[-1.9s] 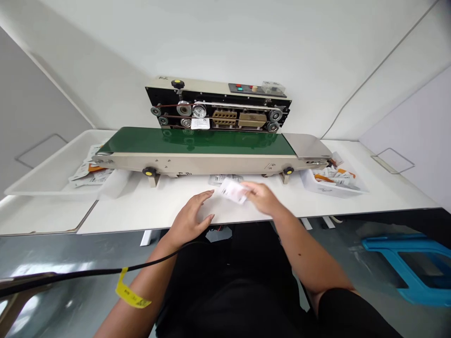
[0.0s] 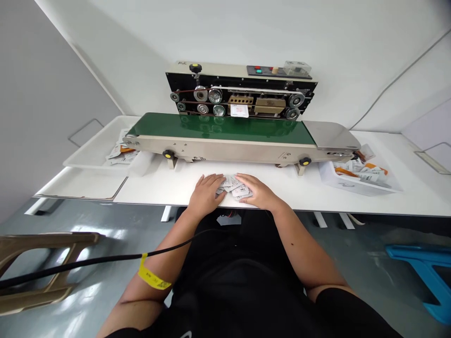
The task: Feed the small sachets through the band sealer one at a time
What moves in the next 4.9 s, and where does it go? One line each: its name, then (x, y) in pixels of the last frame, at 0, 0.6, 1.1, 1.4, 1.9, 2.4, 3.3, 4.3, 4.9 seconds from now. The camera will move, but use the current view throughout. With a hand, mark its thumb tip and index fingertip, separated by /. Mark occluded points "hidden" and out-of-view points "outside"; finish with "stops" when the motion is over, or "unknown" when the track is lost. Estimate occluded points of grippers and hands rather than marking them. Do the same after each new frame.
small white sachet: hidden hidden (222, 187) (224, 182) (319, 111) (292, 113) stops
small white sachet: hidden hidden hidden hidden (223, 182) (223, 181) (227, 183) (295, 112) (268, 110)
small white sachet: hidden hidden hidden hidden hidden hidden hidden (242, 171) (230, 182)
left hand: (224, 192)/(226, 179) (220, 194)/(225, 180) (215, 193)/(224, 183) (218, 188)/(222, 174) (219, 187)/(220, 173) (218, 188)/(221, 175) (218, 187)/(220, 183) (224, 192)/(225, 181) (226, 209)/(234, 186)
right hand: (239, 200)/(233, 176) (241, 191)/(233, 180) (224, 189)/(217, 181) (234, 178)/(221, 174) (332, 109)/(327, 114) (315, 103)/(312, 108) (239, 181)/(235, 184) (301, 115)/(305, 114) (231, 192)/(230, 174)

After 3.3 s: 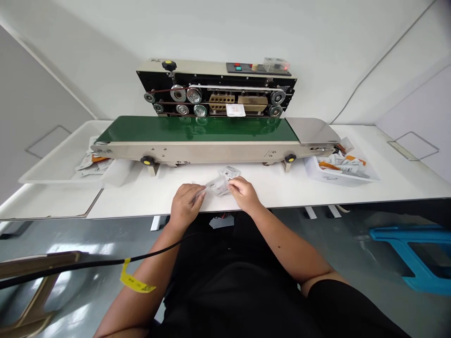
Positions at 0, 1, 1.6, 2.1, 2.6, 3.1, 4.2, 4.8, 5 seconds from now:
small white sachet: (215, 187) (278, 110) (250, 110) (250, 110) (250, 110) (250, 110) (250, 110) hidden hidden
small white sachet: hidden (229, 174) (218, 186) (196, 199) (205, 206) (199, 193) (307, 103) (249, 110) (249, 110)
left hand: (204, 193)/(207, 188) (212, 197)/(212, 185) (215, 215)/(221, 190) (180, 180)/(191, 174) (215, 217)/(220, 199) (197, 197)/(202, 186) (183, 195)/(182, 180) (194, 194)/(196, 183) (202, 194)/(202, 184)
right hand: (226, 185)/(223, 187) (283, 113)/(287, 112) (219, 196)/(217, 177) unknown

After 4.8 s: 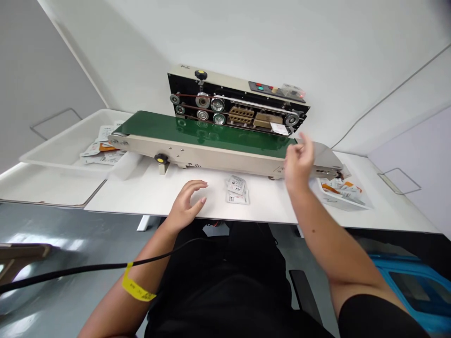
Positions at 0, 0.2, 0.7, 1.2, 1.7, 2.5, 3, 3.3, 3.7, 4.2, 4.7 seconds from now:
small white sachet: (236, 185) (236, 185) (222, 200) (222, 198) (222, 195) (310, 128) (273, 130) stops
small white sachet: hidden hidden hidden hidden (210, 197) (212, 206) (201, 185) (203, 184) (205, 181) stops
small white sachet: hidden hidden hidden (224, 206) (224, 206) (224, 206) (224, 206) (225, 194) (242, 193) (269, 190) (295, 164)
left hand: (206, 197)/(208, 187) (212, 198)/(214, 188) (216, 204)/(221, 187) (211, 197)/(213, 196) (210, 198)/(211, 202) (214, 207)/(223, 203) (202, 190)/(193, 192) (205, 192)/(194, 193) (203, 191)/(194, 177) stops
right hand: (286, 147)/(288, 138) (237, 193)/(239, 174) (225, 202)/(214, 191) (228, 197)/(223, 197) (224, 197)/(221, 195) (309, 137)/(314, 132) (289, 145)/(288, 139) (220, 197)/(215, 188) (215, 219)/(211, 193) (271, 186)/(272, 185) (297, 162)/(302, 154)

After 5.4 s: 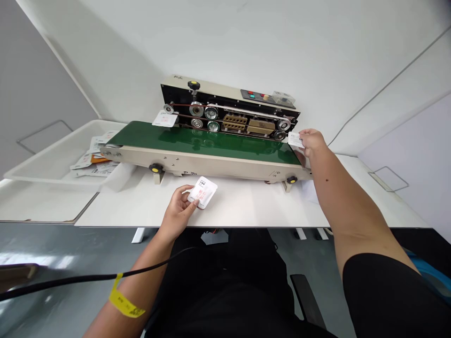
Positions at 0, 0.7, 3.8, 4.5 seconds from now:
small white sachet: (203, 192) (203, 193) (211, 123) (211, 123)
small white sachet: (296, 140) (279, 135) (279, 135) hidden
left hand: (199, 200)/(193, 188) (199, 200)/(192, 185) (212, 204)/(209, 204) (214, 205)/(211, 207)
right hand: (295, 132)/(298, 132) (313, 122)/(316, 120) (333, 199)/(327, 184) (326, 189)/(327, 181)

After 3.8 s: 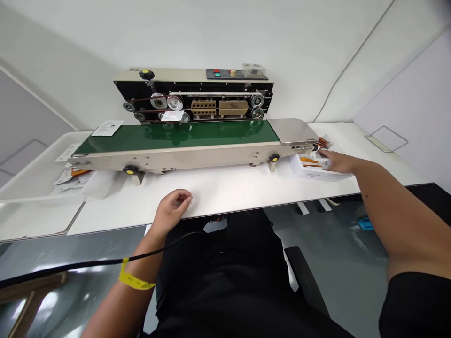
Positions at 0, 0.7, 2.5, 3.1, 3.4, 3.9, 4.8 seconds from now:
bunch of white and orange sachets: (319, 160) (321, 160) (342, 139) (309, 138) (205, 188) (196, 194) (199, 189)
left hand: (191, 197)/(190, 197) (193, 198)/(192, 200) (193, 198)/(191, 199) (193, 197)/(192, 197) (196, 203)/(182, 179) (193, 205)/(200, 190) (172, 196)/(170, 197)
right hand: (320, 172)/(314, 158) (314, 163)/(316, 155) (341, 143)/(347, 137) (304, 149)/(312, 140) (214, 190)/(214, 188) (199, 209)/(197, 189) (201, 202)/(198, 188)

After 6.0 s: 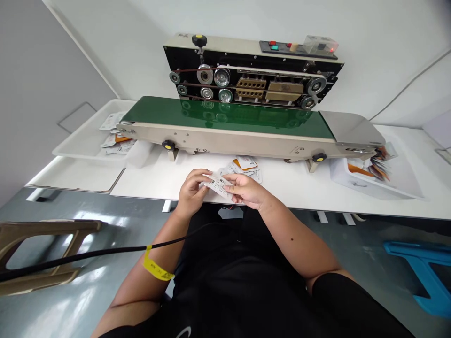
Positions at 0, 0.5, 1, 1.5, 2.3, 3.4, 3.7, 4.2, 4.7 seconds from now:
small white sachet: (221, 184) (335, 100) (346, 102) (328, 100) (139, 91) stops
small white sachet: hidden hidden hidden hidden hidden (215, 174) (225, 175) (342, 93) (305, 99)
left hand: (211, 184)/(210, 181) (210, 180)/(209, 172) (210, 178)/(209, 172) (209, 178)/(210, 172) (229, 189)/(228, 170) (211, 176)/(211, 181) (214, 184)/(222, 177) (219, 188)/(222, 175) (221, 187)/(224, 174)
right hand: (221, 187)/(218, 179) (331, 111)/(335, 107) (350, 101)/(358, 100) (333, 105)/(326, 105) (230, 191)/(225, 172) (238, 182)/(236, 172) (226, 183)/(220, 180) (339, 100)/(342, 103) unknown

